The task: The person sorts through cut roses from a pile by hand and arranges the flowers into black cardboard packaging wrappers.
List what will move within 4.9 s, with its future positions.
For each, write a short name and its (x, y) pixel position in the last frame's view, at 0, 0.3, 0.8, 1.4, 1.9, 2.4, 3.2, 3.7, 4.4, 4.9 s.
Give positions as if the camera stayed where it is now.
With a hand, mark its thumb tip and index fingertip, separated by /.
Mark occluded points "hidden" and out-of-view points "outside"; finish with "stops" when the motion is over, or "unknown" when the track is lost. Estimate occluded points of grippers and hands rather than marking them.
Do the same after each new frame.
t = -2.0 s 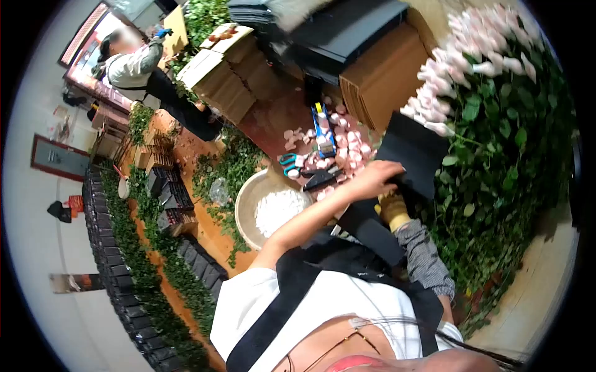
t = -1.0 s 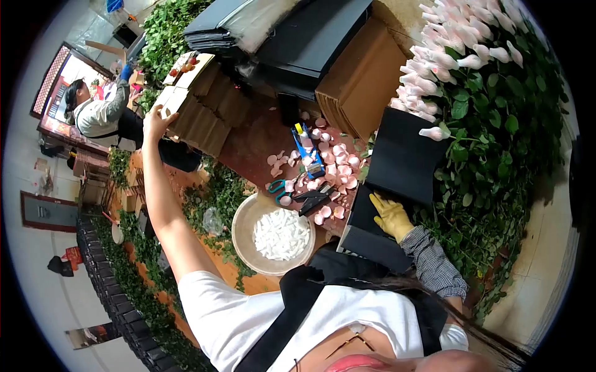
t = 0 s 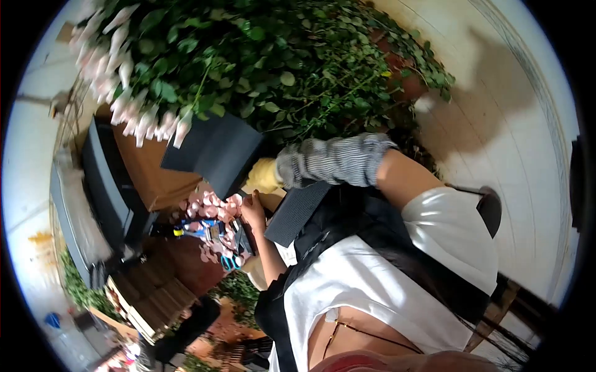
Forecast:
black corrugated cardboard wrapper: (244, 175) (242, 169) (248, 162) (251, 167) (260, 169) stops
pink rose with leafy stem: (183, 130) (183, 130) (183, 130) (183, 130) (196, 144) (222, 236) (261, 111) (256, 136) stops
pink rose with leafy stem: hidden hidden hidden hidden hidden hidden hidden hidden (140, 76) (221, 108)
left hand: (254, 192)/(254, 199) (266, 196)/(263, 193) (284, 200)/(275, 195) (286, 200)/(276, 201) (283, 201)/(275, 198) stops
right hand: (261, 190)/(256, 184) (265, 194)/(261, 185) (305, 201)/(305, 190) (250, 191)/(235, 184) (227, 53)/(214, 52) (273, 96)/(271, 102) (320, 77)/(315, 69) outside outside (294, 64)/(292, 59)

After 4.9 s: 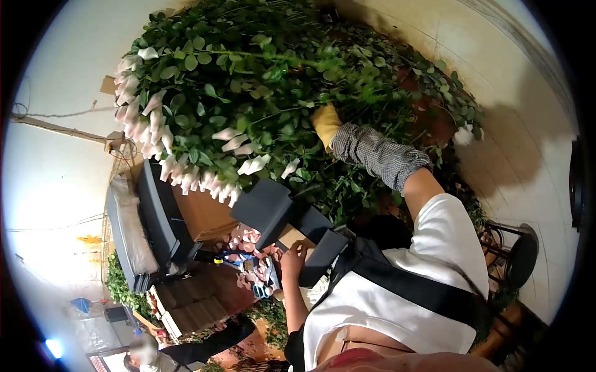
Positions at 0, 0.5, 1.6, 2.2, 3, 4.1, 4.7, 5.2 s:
pink rose with leafy stem: (253, 166) (281, 176) stops
pink rose with leafy stem: (147, 53) (147, 53) (289, 243) (302, 246) hidden hidden hidden hidden
pink rose with leafy stem: (226, 134) (226, 134) (226, 134) (211, 143) (292, 245) hidden hidden hidden
pink rose with leafy stem: (235, 143) (235, 143) (235, 143) (235, 143) (235, 143) (281, 167) stops
left hand: (304, 246)/(301, 242) (305, 246)/(302, 243) (291, 251)/(293, 242) (306, 255)/(303, 249) stops
right hand: (315, 123)/(314, 118) (293, 104)/(294, 78) (376, 189)/(371, 180) (309, 107)/(300, 100) (355, 195)/(347, 189) (345, 134)/(342, 130) (219, 18)/(214, 9) (242, 22)/(241, 22)

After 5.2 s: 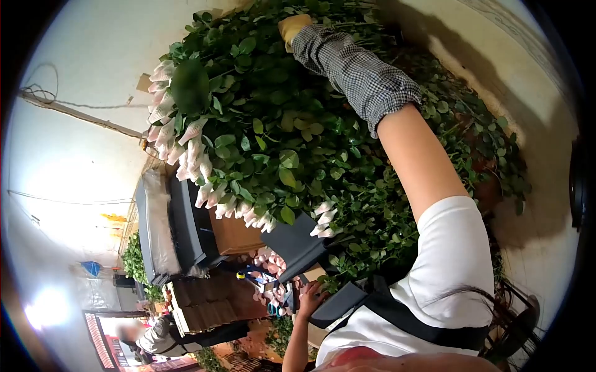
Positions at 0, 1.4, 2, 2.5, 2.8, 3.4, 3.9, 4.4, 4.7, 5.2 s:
pink rose with leafy stem: hidden (128, 51) (313, 281) hidden hidden hidden hidden hidden hidden hidden
pink rose with leafy stem: hidden hidden hidden hidden hidden (164, 119) (272, 320) (306, 285) (307, 282) hidden
right hand: (300, 38)/(300, 38) outside (392, 233)/(391, 231) (401, 228)/(400, 225) (320, 163)/(310, 150) (291, 125)/(282, 109) (349, 248)/(347, 248) (389, 251)/(386, 246) (381, 245)/(380, 232) (243, 53)/(232, 38)

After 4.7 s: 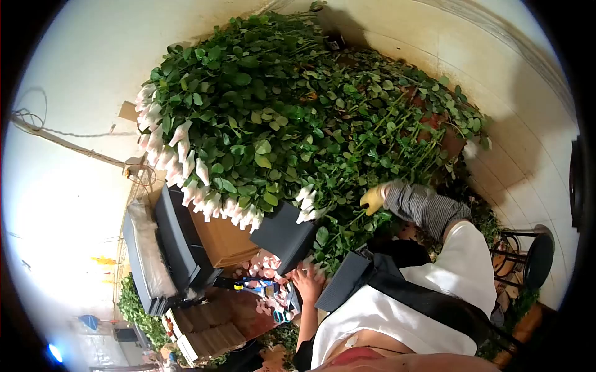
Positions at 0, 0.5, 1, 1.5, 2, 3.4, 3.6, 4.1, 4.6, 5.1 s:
pink rose with leafy stem: hidden hidden hidden hidden hidden (324, 281) (324, 281) (319, 283) (325, 280) (312, 284)
pink rose with leafy stem: hidden hidden (149, 146) (180, 184) (254, 249) (306, 262) (308, 256) (293, 265) stops
white mesh bud sleeve: hidden hidden hidden hidden hidden hidden hidden (327, 280) (292, 299) hidden
white mesh bud sleeve: hidden hidden hidden hidden (254, 249) (306, 262) (308, 256) (294, 265) stops
left hand: (322, 275)/(312, 263) (322, 274)/(313, 264) (321, 273)/(312, 263) (321, 273)/(311, 264) (325, 271)/(311, 264) (322, 274)/(310, 266) (322, 273)/(310, 264) (315, 282)/(323, 285) (284, 304)/(288, 304) (314, 276)/(313, 281)
right hand: (367, 214)/(362, 205) (216, 60)/(208, 49) (236, 101)/(228, 93) (278, 138)/(274, 134) (364, 188)/(335, 193) (359, 224)/(347, 215) (361, 216)/(361, 212) (314, 284)/(304, 283) (334, 268)/(334, 263) (332, 263)/(335, 258)

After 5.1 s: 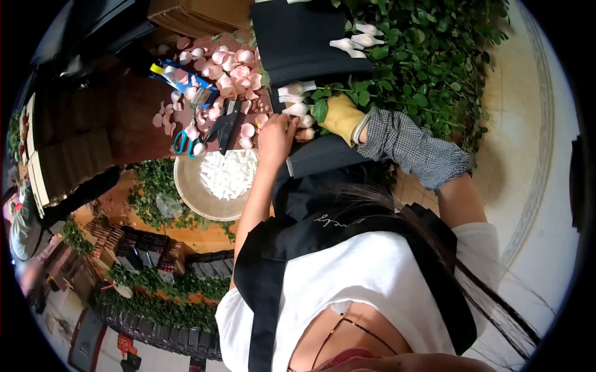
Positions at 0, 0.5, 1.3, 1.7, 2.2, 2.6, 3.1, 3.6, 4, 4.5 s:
white mesh bud sleeve: (304, 122) (256, 128) hidden hidden hidden hidden hidden hidden hidden hidden
white mesh bud sleeve: (295, 110) (295, 110) (267, 110) hidden hidden hidden hidden hidden hidden hidden
white mesh bud sleeve: (291, 99) (291, 99) (291, 99) (246, 102) hidden hidden hidden hidden hidden hidden
white mesh bud sleeve: (297, 88) (297, 88) (297, 88) (297, 88) (301, 88) (223, 173) hidden hidden hidden hidden
left hand: (297, 120)/(287, 125) (264, 119)/(256, 125) (279, 107)/(270, 106) (232, 113)/(238, 117) (304, 95)/(297, 98) (216, 180)/(212, 184) (279, 132)/(280, 132) (303, 124)/(298, 133) (312, 132)/(307, 131) (249, 129)/(230, 117)
right hand: (320, 120)/(323, 116) (320, 129)/(322, 125) (325, 107)/(331, 104) (322, 97)/(333, 92) (323, 91)/(335, 85) (328, 101)/(328, 91) (324, 134)/(327, 132) (324, 132)/(329, 133) (328, 135)/(332, 134) (324, 129)/(324, 119)

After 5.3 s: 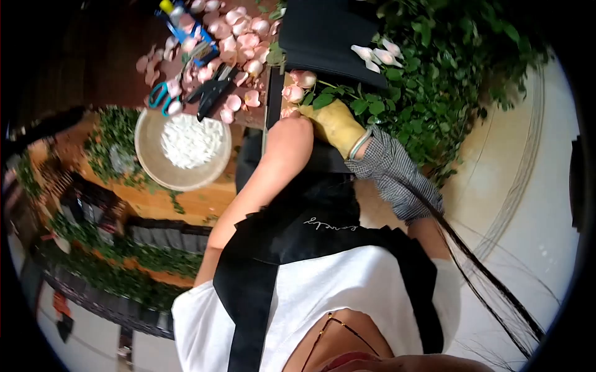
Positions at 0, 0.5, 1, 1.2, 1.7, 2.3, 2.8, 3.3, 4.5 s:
pink rose with leafy stem: (290, 113) (285, 125) (292, 127) stops
left hand: (303, 130)/(299, 132) (306, 132)/(300, 129) (313, 130)/(304, 119) (309, 126)/(304, 120) (277, 105)/(276, 96) (271, 100)/(265, 94) (273, 102)/(269, 97) (279, 107)/(281, 100) (269, 92)/(261, 83)
right hand: (300, 120)/(300, 115) (310, 114)/(301, 98) (312, 104)/(316, 98) (319, 104)/(317, 94) (318, 108)/(316, 97) (319, 109)/(317, 100) (317, 105)/(315, 98) (318, 107)/(316, 97) (317, 105)/(312, 92)

